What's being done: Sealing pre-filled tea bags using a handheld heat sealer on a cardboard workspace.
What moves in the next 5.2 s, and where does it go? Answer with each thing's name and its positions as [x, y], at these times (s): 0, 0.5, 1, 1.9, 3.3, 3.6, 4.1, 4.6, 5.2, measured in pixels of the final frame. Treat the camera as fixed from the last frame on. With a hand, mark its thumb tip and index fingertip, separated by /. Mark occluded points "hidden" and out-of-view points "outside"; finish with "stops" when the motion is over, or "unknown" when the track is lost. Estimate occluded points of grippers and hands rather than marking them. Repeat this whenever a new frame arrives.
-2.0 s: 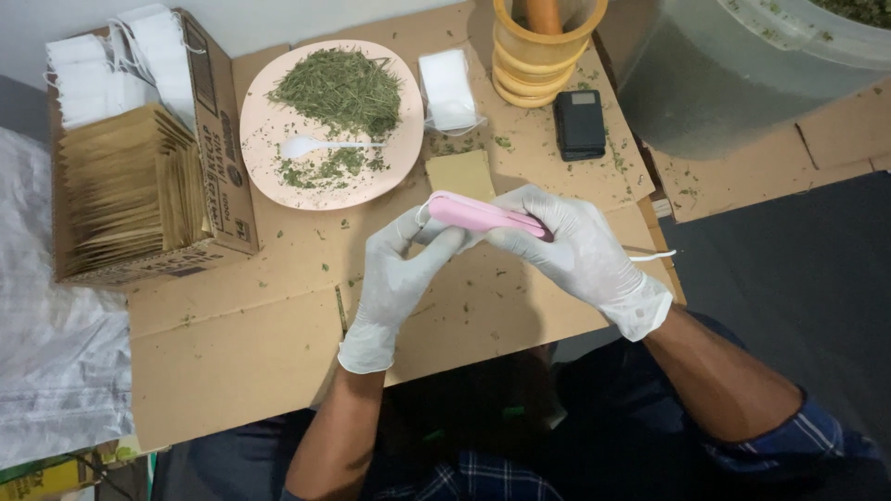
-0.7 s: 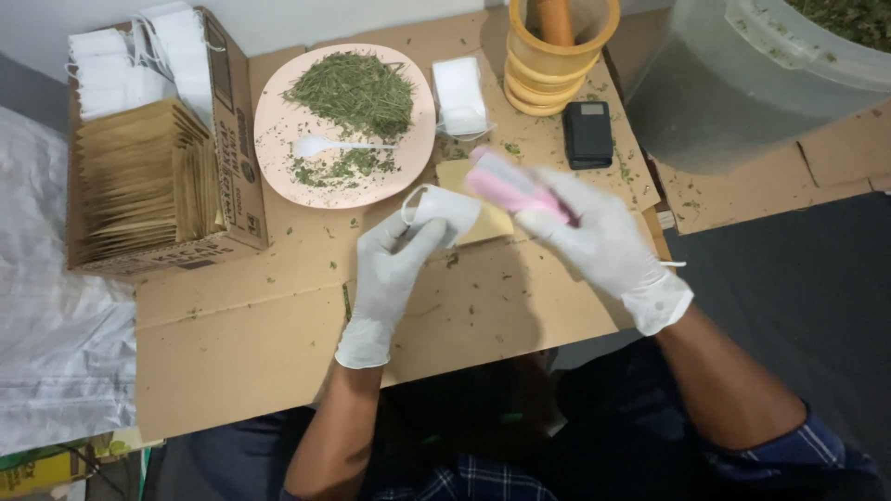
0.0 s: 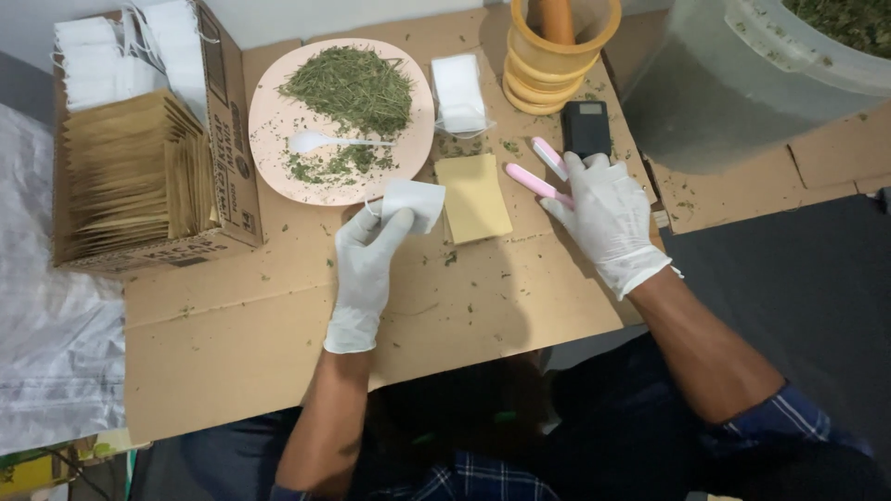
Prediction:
pink handheld heat sealer: [557, 184] [540, 199] stops
white filled tea bag: [412, 205] [400, 204] [400, 207] [388, 221] [418, 233] [416, 231] [404, 234] [407, 236] [415, 230]
brown kraft paper pouch: [473, 198] [473, 198] [473, 198] [471, 178] [427, 205] [421, 203] [401, 201] stops
left hand: [412, 209]/[413, 203] [398, 208]/[401, 205] [404, 207]/[406, 203] [390, 222]/[396, 217] [432, 247]/[430, 240] [431, 244]/[430, 235] [419, 234]/[420, 229] stops
right hand: [544, 203]/[569, 163] [494, 236]/[493, 198] [469, 233]/[470, 210] [495, 186]/[489, 167] [426, 248]/[433, 228] [418, 240]/[415, 220] [411, 223]/[396, 213] [425, 218]/[411, 210] [417, 234]/[415, 217]

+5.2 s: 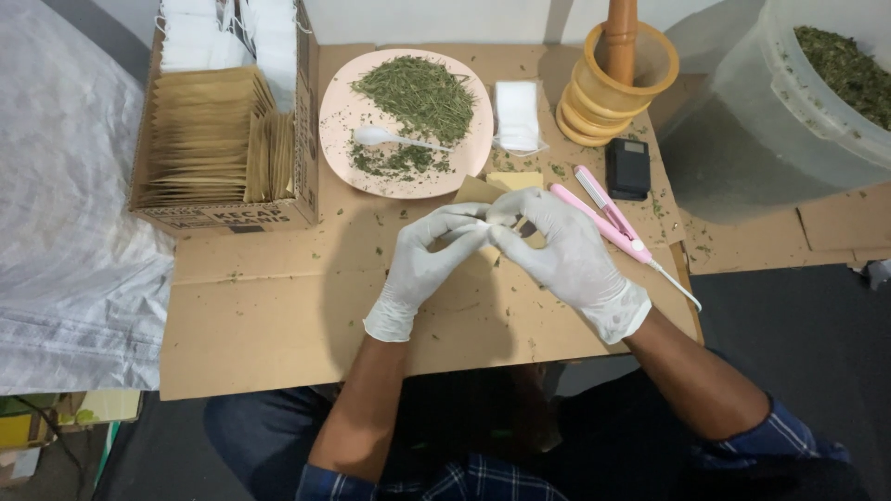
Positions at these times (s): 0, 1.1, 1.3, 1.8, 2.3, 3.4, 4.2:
white filled tea bag: [487, 225] [518, 265] [514, 263] hidden hidden [515, 271] [541, 265]
brown kraft paper pouch: [482, 199] [480, 254] [479, 235] [460, 224] [470, 231] [487, 232] [510, 238]
left hand: [493, 233]/[492, 226] [482, 236]/[477, 259] [484, 231]/[470, 247] [473, 220]/[460, 233] [475, 229]/[467, 239] [493, 238]/[482, 248] [527, 288]/[530, 191]
right hand: [490, 228]/[490, 213] [499, 243]/[508, 236] [497, 233]/[514, 238] [478, 237]/[487, 236] [474, 247]/[483, 242] [496, 255]/[498, 243] [519, 248]/[529, 245]

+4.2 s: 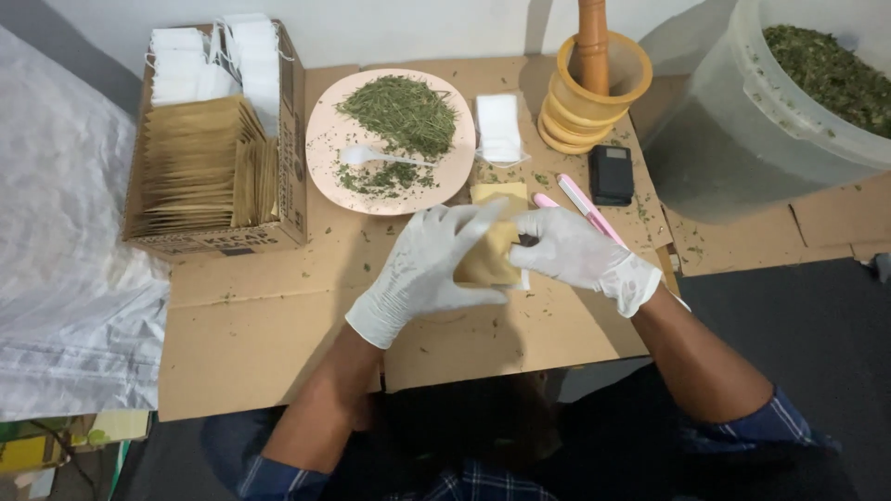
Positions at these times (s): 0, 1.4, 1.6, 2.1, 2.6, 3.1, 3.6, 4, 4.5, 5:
white filled tea bag: [523, 277] hidden hidden [528, 225] [497, 225] [470, 226] [446, 220] [448, 224] [453, 229] [453, 231]
brown kraft paper pouch: [490, 252] [487, 268] [487, 271] [455, 256] [454, 257] [450, 253] [434, 245] stops
left hand: [508, 301]/[504, 207] [484, 302]/[505, 218] [488, 306]/[500, 221] [481, 286]/[448, 220] [488, 286]/[447, 220] [486, 286]/[438, 214] [472, 270]/[418, 206] [473, 267]/[419, 210] [469, 259]/[415, 210] [457, 258]/[415, 216]
right hand: [500, 261]/[512, 257] [507, 167]/[513, 158] [528, 179]/[532, 175] [521, 219]/[518, 198] [494, 209]/[489, 185] [453, 228]/[456, 196] [439, 235]/[435, 202] [443, 230]/[442, 197] [440, 237]/[447, 223] [445, 236]/[452, 236]

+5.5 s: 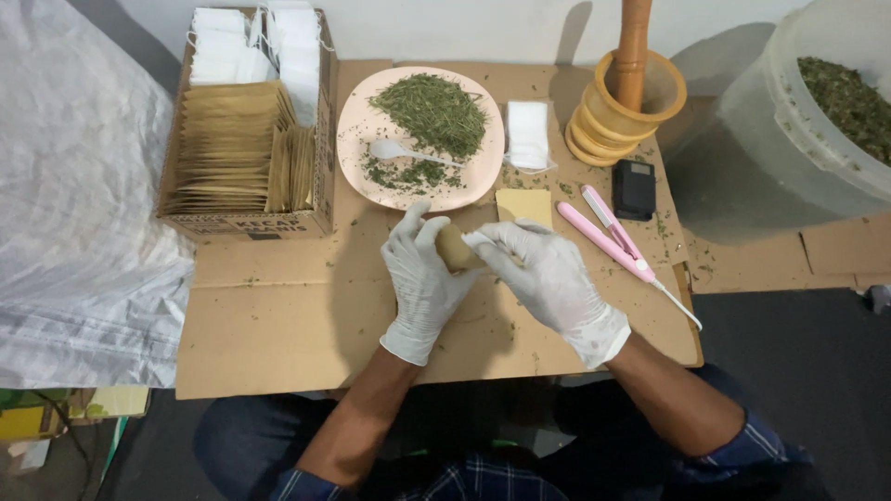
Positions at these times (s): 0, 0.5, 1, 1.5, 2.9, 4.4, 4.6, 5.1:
brown kraft paper pouch: [454, 249] [454, 251] [448, 252] [450, 250] [480, 271] [466, 252] [468, 251] [488, 265]
left hand: [489, 255]/[445, 220] [482, 251]/[444, 223] [471, 251]/[445, 226] [468, 249]/[447, 228] [469, 271]/[477, 265] [471, 260]/[480, 238] [465, 267]/[470, 242] [470, 262]/[480, 263]
right hand: [473, 246]/[469, 241] [470, 251]/[466, 239] [460, 271]/[461, 253] [452, 280]/[453, 270] [492, 301]/[458, 283] [525, 263]/[543, 231] [503, 267]/[529, 270] [510, 238]/[518, 238]

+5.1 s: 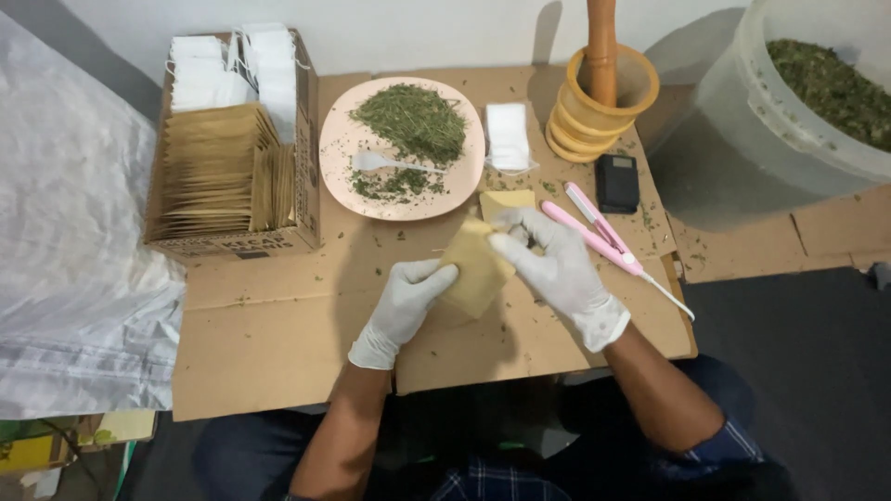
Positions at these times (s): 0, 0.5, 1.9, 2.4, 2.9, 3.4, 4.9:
pink handheld heat sealer: [594, 230] [594, 230] [594, 230] [594, 230] [594, 230] [594, 230] [545, 249]
brown kraft paper pouch: [471, 269] [483, 289] [485, 244] [488, 281] [484, 281] [483, 286] [484, 267]
left hand: [454, 267]/[465, 267] [478, 275]/[482, 270] [477, 213]/[472, 207] [503, 243]/[504, 237] [487, 245]/[490, 241] [487, 246]/[490, 242] [452, 255]/[459, 249]
right hand: [488, 241]/[497, 241] [499, 260]/[502, 263] [486, 279]/[505, 316] [504, 244]/[509, 246] [504, 248]/[506, 245] [502, 254]/[503, 250] [548, 281]/[554, 226]

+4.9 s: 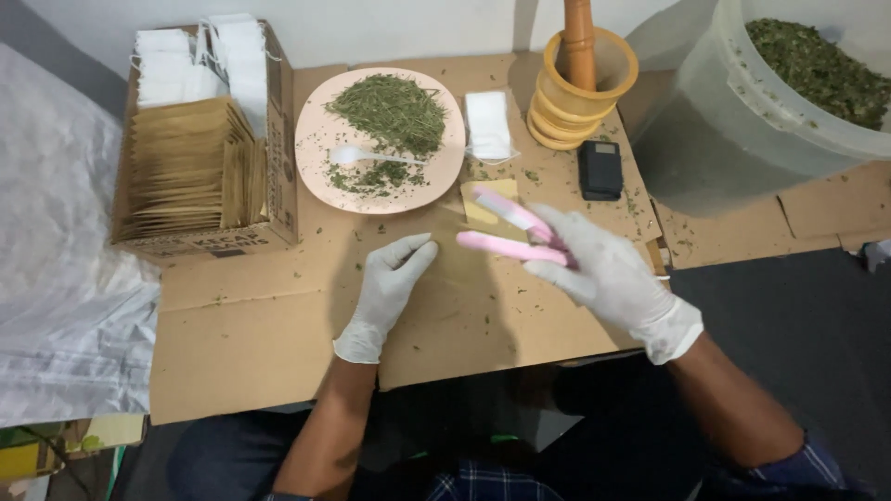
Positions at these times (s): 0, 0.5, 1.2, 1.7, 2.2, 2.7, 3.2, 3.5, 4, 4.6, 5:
pink handheld heat sealer: [522, 237] [494, 241] [492, 242] [481, 253] [476, 251] [473, 245] [471, 238] [471, 232] [473, 226] stops
brown kraft paper pouch: [462, 257] [463, 262] [463, 265] [456, 270] [452, 270] [447, 270] [446, 267] [446, 262] [444, 258] stops
left hand: [428, 247]/[437, 241] [431, 245]/[441, 239] [442, 255]/[434, 211] [456, 261]/[454, 224] [449, 258]/[449, 225] [444, 252]/[445, 219] [430, 255]/[440, 244] [424, 251]/[438, 244] [416, 241]/[443, 238] [415, 237]/[446, 231] [413, 234]/[442, 228]
right hand: [526, 269]/[530, 213] [503, 267]/[500, 226] [501, 263]/[492, 233] [492, 268]/[476, 240] [488, 267]/[471, 238] [489, 261]/[473, 231] [488, 255]/[469, 225] [486, 250]/[472, 219] [486, 245]/[475, 213] stops

